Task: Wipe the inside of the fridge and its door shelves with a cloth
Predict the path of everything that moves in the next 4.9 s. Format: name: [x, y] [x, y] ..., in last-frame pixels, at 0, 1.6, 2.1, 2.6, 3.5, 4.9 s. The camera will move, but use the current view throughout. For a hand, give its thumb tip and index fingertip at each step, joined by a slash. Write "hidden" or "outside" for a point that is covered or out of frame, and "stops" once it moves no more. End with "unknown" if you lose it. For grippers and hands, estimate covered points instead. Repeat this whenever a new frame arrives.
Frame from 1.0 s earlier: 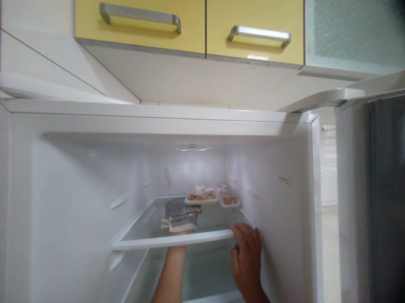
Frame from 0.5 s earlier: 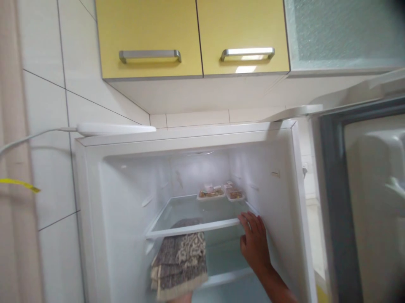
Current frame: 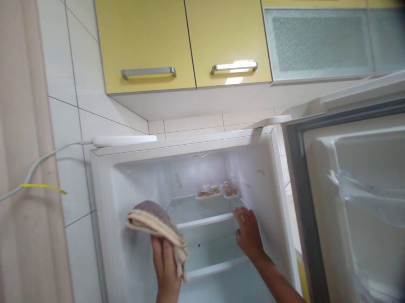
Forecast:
grey and beige patterned cloth: [158, 229] [177, 216] [179, 211] [181, 206] [230, 217] [182, 207]
left hand: [174, 237]/[171, 217] [181, 211]/[179, 213] unknown
right hand: [244, 229]/[232, 213] [246, 229]/[238, 211] [246, 233]/[236, 214] [247, 234]/[237, 214] [248, 225]/[245, 206] [249, 231]/[241, 214]

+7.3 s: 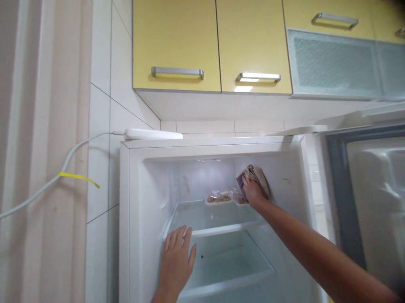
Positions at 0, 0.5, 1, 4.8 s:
grey and beige patterned cloth: hidden [242, 179] [258, 185] [242, 175]
left hand: [192, 243]/[192, 230] [190, 241]/[193, 230] [183, 240]/[191, 230] unknown

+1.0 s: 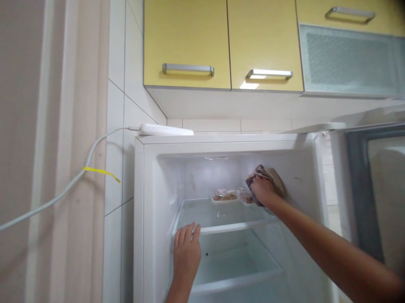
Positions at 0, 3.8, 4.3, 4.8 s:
grey and beige patterned cloth: [266, 184] [249, 174] [256, 172] [267, 171]
right hand: [257, 188]/[254, 187] [238, 174]/[236, 171] unknown

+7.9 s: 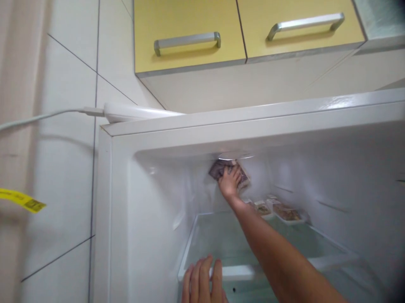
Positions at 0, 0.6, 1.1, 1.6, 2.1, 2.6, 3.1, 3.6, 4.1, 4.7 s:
grey and beige patterned cloth: [228, 174] [245, 175] [255, 180] [219, 175] [207, 191] [210, 194] [261, 179] [214, 185] [205, 208] [194, 224]
right hand: [224, 177]/[227, 167] [240, 177]/[235, 174] [257, 180]/[261, 175] [222, 174]/[221, 167] [205, 191]/[202, 190] [207, 197]/[206, 197] [263, 178]/[261, 173] [222, 189]/[214, 176] [207, 213]/[205, 211] [198, 225]/[190, 212]

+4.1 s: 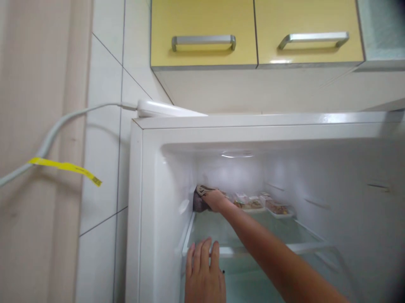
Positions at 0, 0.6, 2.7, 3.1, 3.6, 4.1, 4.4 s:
grey and beige patterned cloth: [205, 199] [197, 211] [190, 211] [180, 210] [191, 194] stops
left hand: [217, 263]/[219, 245] [211, 277]/[219, 246] [197, 218]/[200, 203] [191, 218]/[196, 201] [200, 199]/[202, 186] unknown
right hand: [206, 203]/[204, 201] [201, 212]/[193, 201] [214, 197]/[208, 185] [285, 247]/[273, 238] [290, 258]/[279, 242] [286, 257]/[273, 242] [290, 258]/[275, 241]

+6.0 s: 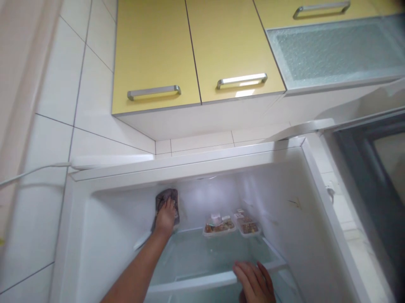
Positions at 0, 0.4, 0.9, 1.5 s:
grey and beige patterned cloth: [166, 209] [154, 232] [166, 260] [144, 197]
left hand: [170, 212]/[174, 205] [160, 246]/[167, 238] [161, 266]/[166, 251] [130, 190]/[167, 177]
right hand: [251, 288]/[232, 268] [252, 296]/[231, 268] stops

